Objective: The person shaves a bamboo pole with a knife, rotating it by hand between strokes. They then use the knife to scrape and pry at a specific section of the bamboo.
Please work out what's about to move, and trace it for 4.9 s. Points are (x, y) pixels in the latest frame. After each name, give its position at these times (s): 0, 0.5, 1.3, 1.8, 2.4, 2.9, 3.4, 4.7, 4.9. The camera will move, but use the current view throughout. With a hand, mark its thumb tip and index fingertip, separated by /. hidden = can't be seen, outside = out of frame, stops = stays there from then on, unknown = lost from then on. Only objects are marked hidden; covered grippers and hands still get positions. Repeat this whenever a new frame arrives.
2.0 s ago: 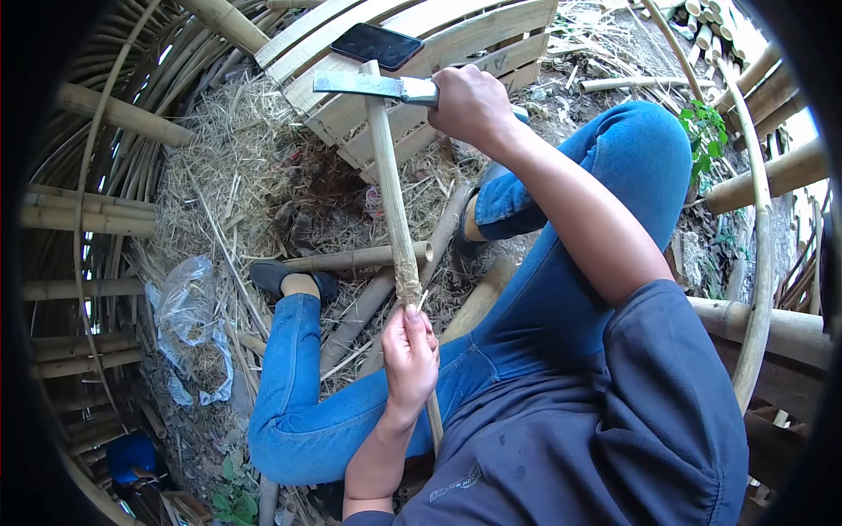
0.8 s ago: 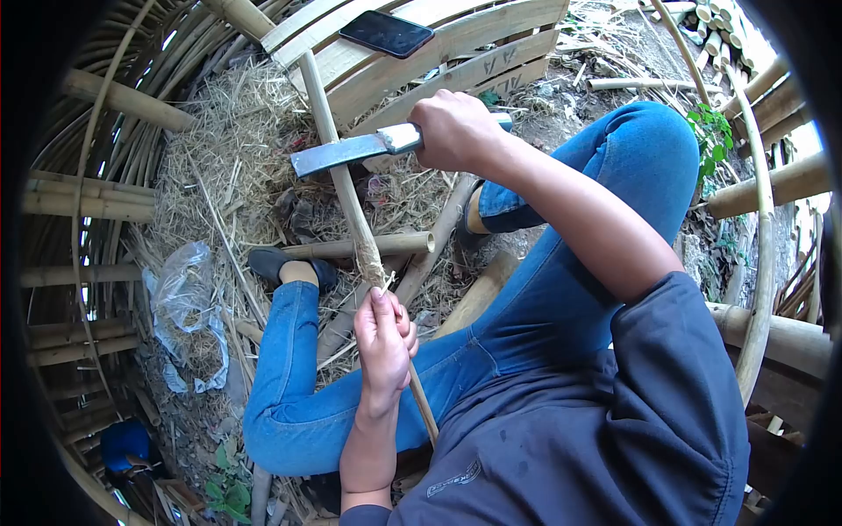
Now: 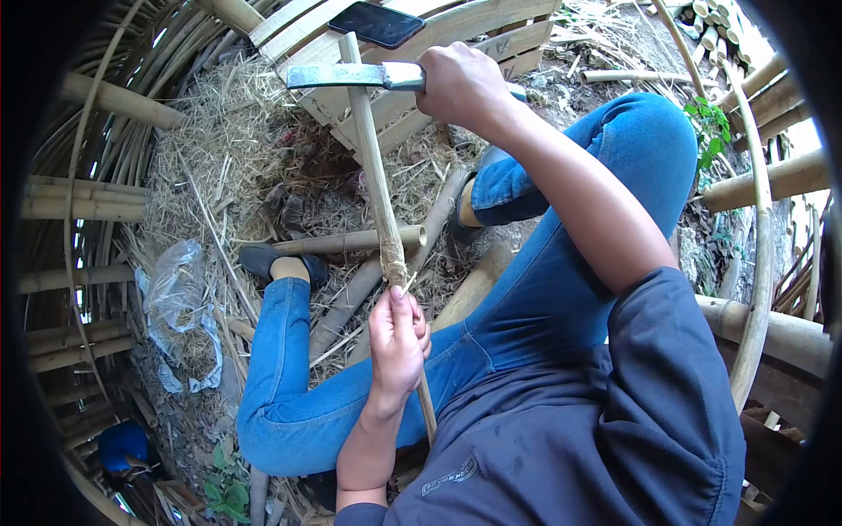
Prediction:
split bamboo strip: (389, 242) (384, 245) (391, 248) (398, 244) (351, 250) (347, 250) (378, 247) (351, 255) (365, 253)
flat-bladed metal knife: (401, 76) (416, 58) (419, 106) (433, 68) (390, 182) (385, 179) (409, 101) (382, 193) (399, 145)
left hand: (391, 286)/(413, 313) (384, 280)/(403, 294) (398, 286)/(408, 302) (402, 281)/(416, 296) (348, 275)/(375, 288) (358, 283)/(379, 299) (386, 286)/(402, 301) (360, 278)/(372, 290) (373, 281)/(383, 293)
right hand: (430, 91)/(430, 82) (429, 80)/(447, 77) (442, 115)/(445, 107) (457, 84)/(459, 75) (415, 189)/(418, 184) (415, 177)/(415, 170) (431, 113)/(435, 103) (406, 183)/(411, 183) (423, 144)/(427, 143)

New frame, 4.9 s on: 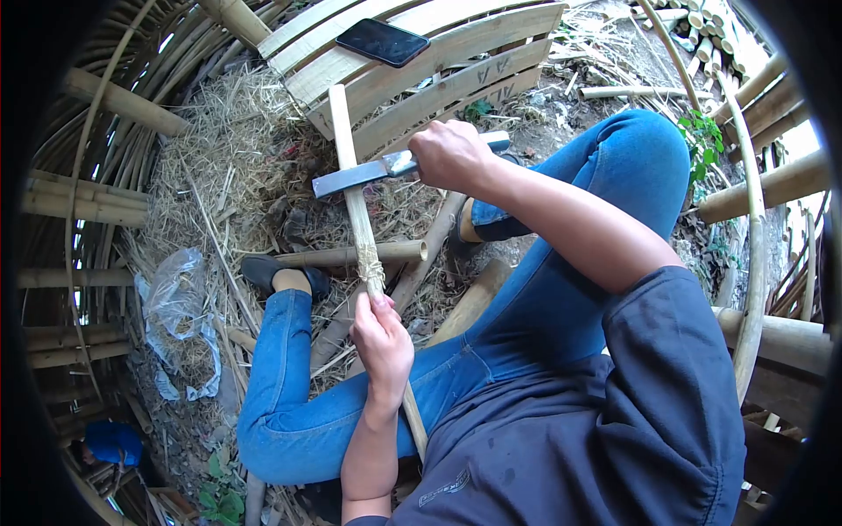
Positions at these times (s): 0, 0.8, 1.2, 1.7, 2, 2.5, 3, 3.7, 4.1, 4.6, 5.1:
split bamboo strip: (370, 266) (359, 262) (362, 263) (370, 263) (376, 261) (362, 262) (392, 268) (393, 263) (364, 259) (352, 262) (379, 263)
flat-bladed metal knife: (404, 162) (383, 218) (386, 220) (398, 166) (413, 128) (388, 204) (403, 155) (425, 92) (395, 157) (386, 205) (406, 120)
left hand: (377, 292)/(387, 305) (366, 288)/(382, 300) (370, 290)/(380, 300) (379, 293)/(385, 306) (383, 290)/(394, 302) (362, 283)/(384, 296) (395, 297)/(409, 316) (403, 299)/(413, 319) (357, 287)/(387, 306) (351, 288)/(377, 305) (378, 300)/(404, 324)
right hand: (427, 161)/(431, 160) (410, 217)/(410, 207) (406, 212)/(413, 209) (423, 165)/(426, 164) (432, 137)/(436, 135) (412, 208)/(412, 198) (428, 160)/(429, 154) (446, 107)/(448, 101) (420, 164)/(422, 158) (413, 197)/(416, 193) (433, 127)/(431, 121)

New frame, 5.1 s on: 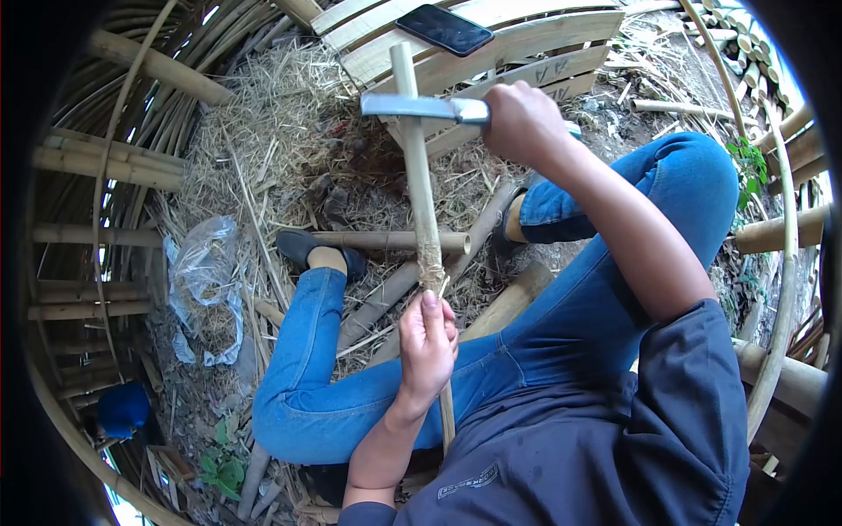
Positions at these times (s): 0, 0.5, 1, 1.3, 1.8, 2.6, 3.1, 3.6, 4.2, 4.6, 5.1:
split bamboo strip: (429, 252) (410, 251) (421, 255) (434, 257) (423, 251) (422, 255) (446, 254) (428, 250) (453, 259) (431, 248) (431, 243)
flat-bladed metal knife: (468, 110) (465, 176) (474, 133) (491, 110) (462, 160) (466, 140) (495, 93) (454, 175) (501, 94) (479, 121) (464, 151)
left hand: (425, 290)/(447, 317) (404, 277)/(427, 298) (416, 286)/(437, 308) (426, 285)/(446, 308) (432, 277)/(438, 294) (428, 285)/(432, 299) (449, 283)/(454, 299) (434, 279)/(438, 295) (456, 296)/(457, 311) (417, 275)/(446, 292) (418, 275)/(436, 298)
right hand: (495, 121)/(494, 115) (491, 175)/(485, 170) (491, 144)/(486, 136) (502, 128)/(501, 120) (475, 167)/(480, 161) (483, 150)/(487, 143) (498, 105)/(503, 98) (486, 180)/(485, 173) (522, 109)/(526, 97) (507, 136)/(506, 125) (493, 160)/(493, 150)

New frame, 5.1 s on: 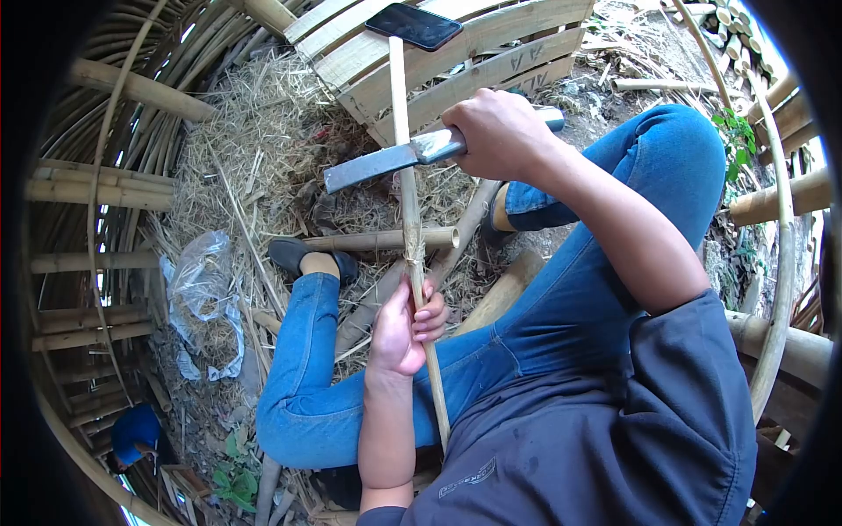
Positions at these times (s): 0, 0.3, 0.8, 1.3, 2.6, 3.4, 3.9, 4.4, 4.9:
split bamboo strip: (413, 239) (414, 242) (405, 244) (396, 250) (436, 257) (418, 256) (364, 248) (371, 252) (388, 253)
flat-bladed metal knife: (438, 145) (439, 152) (434, 171) (425, 189) (471, 70) (492, 53) (447, 83) (412, 189) (420, 188)
left hand: (403, 272)/(422, 294) (392, 268)/(422, 299) (383, 268)/(416, 300) (425, 275)/(420, 298) (474, 310)/(453, 328) (438, 336)/(433, 345) (376, 290)/(395, 283) (377, 285)/(399, 295) (401, 282)/(416, 297)
right hand: (468, 150)/(467, 140) (470, 157)/(467, 146) (462, 173)/(463, 165) (448, 187)/(450, 182) (489, 89)/(494, 83) (474, 71)/(501, 80) (450, 112)/(457, 98) (428, 207)/(450, 192) (450, 190)/(452, 183)

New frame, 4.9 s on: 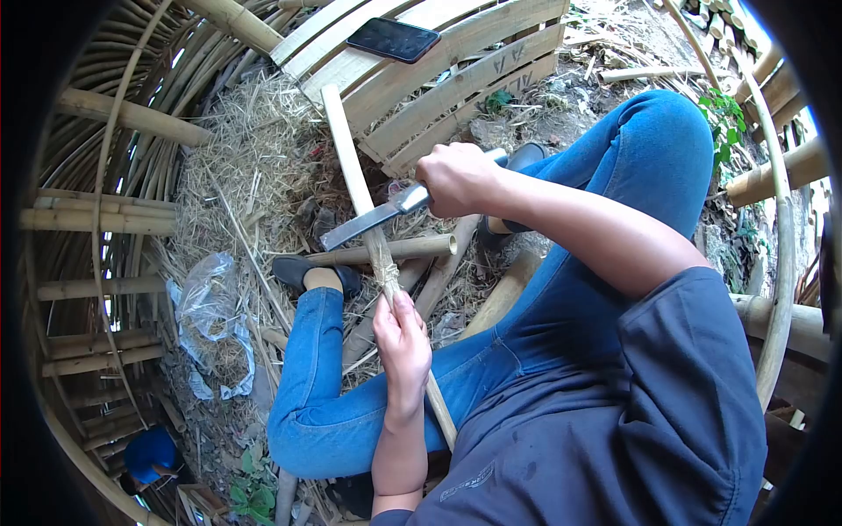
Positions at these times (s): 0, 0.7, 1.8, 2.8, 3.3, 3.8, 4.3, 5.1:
split bamboo strip: (383, 264) (394, 264) (408, 263) (388, 260) (383, 263) (391, 262) (416, 261) (371, 265)
flat-bladed metal knife: (410, 199) (417, 140) (427, 128) (414, 180) (407, 188) (415, 158) (436, 91) (407, 191)
left hand: (398, 291)/(413, 305) (413, 300)/(424, 313) (420, 295)/(431, 314) (397, 287)/(416, 302) (388, 290)/(409, 303) (404, 297)/(423, 315) (429, 299)/(443, 315) (373, 291)/(394, 312)
right hand: (440, 198)/(441, 191) (446, 145)/(447, 137) (454, 136)/(456, 127) (442, 179)/(443, 173) (436, 188)/(440, 181) (446, 156)/(447, 151) (461, 102)/(468, 96) (437, 189)/(439, 183)

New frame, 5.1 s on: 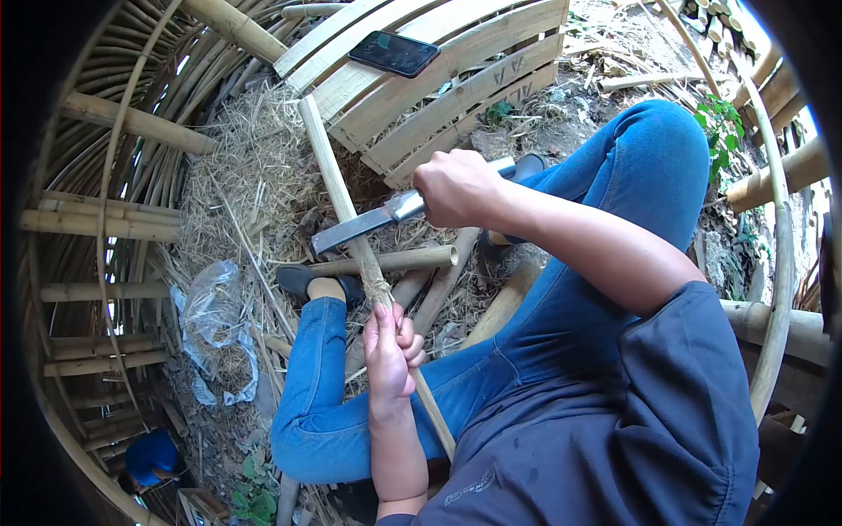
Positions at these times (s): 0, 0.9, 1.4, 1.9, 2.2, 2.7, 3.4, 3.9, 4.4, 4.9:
split bamboo strip: (372, 277) (382, 281) (398, 278) (430, 277) (414, 271) (369, 283) (380, 283) (397, 285) (390, 277) (387, 285)
flat-bladed metal knife: (408, 205) (408, 164) (423, 126) (444, 77) (443, 89) (420, 138) (413, 205) (409, 163) (416, 160) (411, 209)
left hand: (374, 303)/(395, 323) (387, 309)/(408, 329) (406, 313)/(425, 334) (434, 320)/(450, 344) (414, 312)/(437, 328) (372, 308)/(389, 313) (381, 310)/(406, 322) (399, 314)/(421, 329) (393, 305)/(413, 319) (392, 308)/(410, 321)
right hand: (437, 203)/(439, 197) (437, 169)/(438, 163) (452, 131)/(451, 125) (461, 89)/(466, 84) (460, 99)/(463, 98) (403, 174)/(455, 173) (441, 206)/(442, 198) (436, 166)/(441, 164) (438, 169)/(437, 164) (438, 205)/(438, 199)

